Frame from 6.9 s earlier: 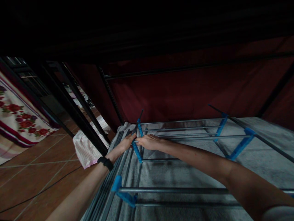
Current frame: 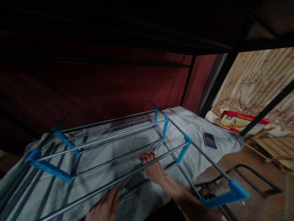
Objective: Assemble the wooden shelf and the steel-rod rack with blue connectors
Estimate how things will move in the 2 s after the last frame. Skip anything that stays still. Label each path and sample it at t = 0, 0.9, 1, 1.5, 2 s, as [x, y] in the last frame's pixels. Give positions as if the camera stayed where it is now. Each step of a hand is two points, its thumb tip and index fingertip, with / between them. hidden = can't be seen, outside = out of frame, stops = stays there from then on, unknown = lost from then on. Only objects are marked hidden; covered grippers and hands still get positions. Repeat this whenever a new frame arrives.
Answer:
steel rod: [130, 176] [119, 165] [120, 164] [119, 160] [120, 156]
right hand: [146, 165]/[138, 161] [139, 155]/[136, 157] [139, 155]/[135, 156] [136, 155]/[129, 154] [123, 156]/[114, 156]

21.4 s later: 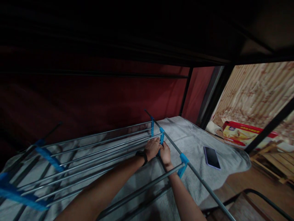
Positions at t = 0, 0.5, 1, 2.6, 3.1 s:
steel-rod rack with blue connectors: [124, 166] [110, 177] [110, 177] [105, 181] [105, 179]
left hand: [160, 147]/[161, 142] [123, 171]/[134, 170] [2, 168]/[8, 168] unknown

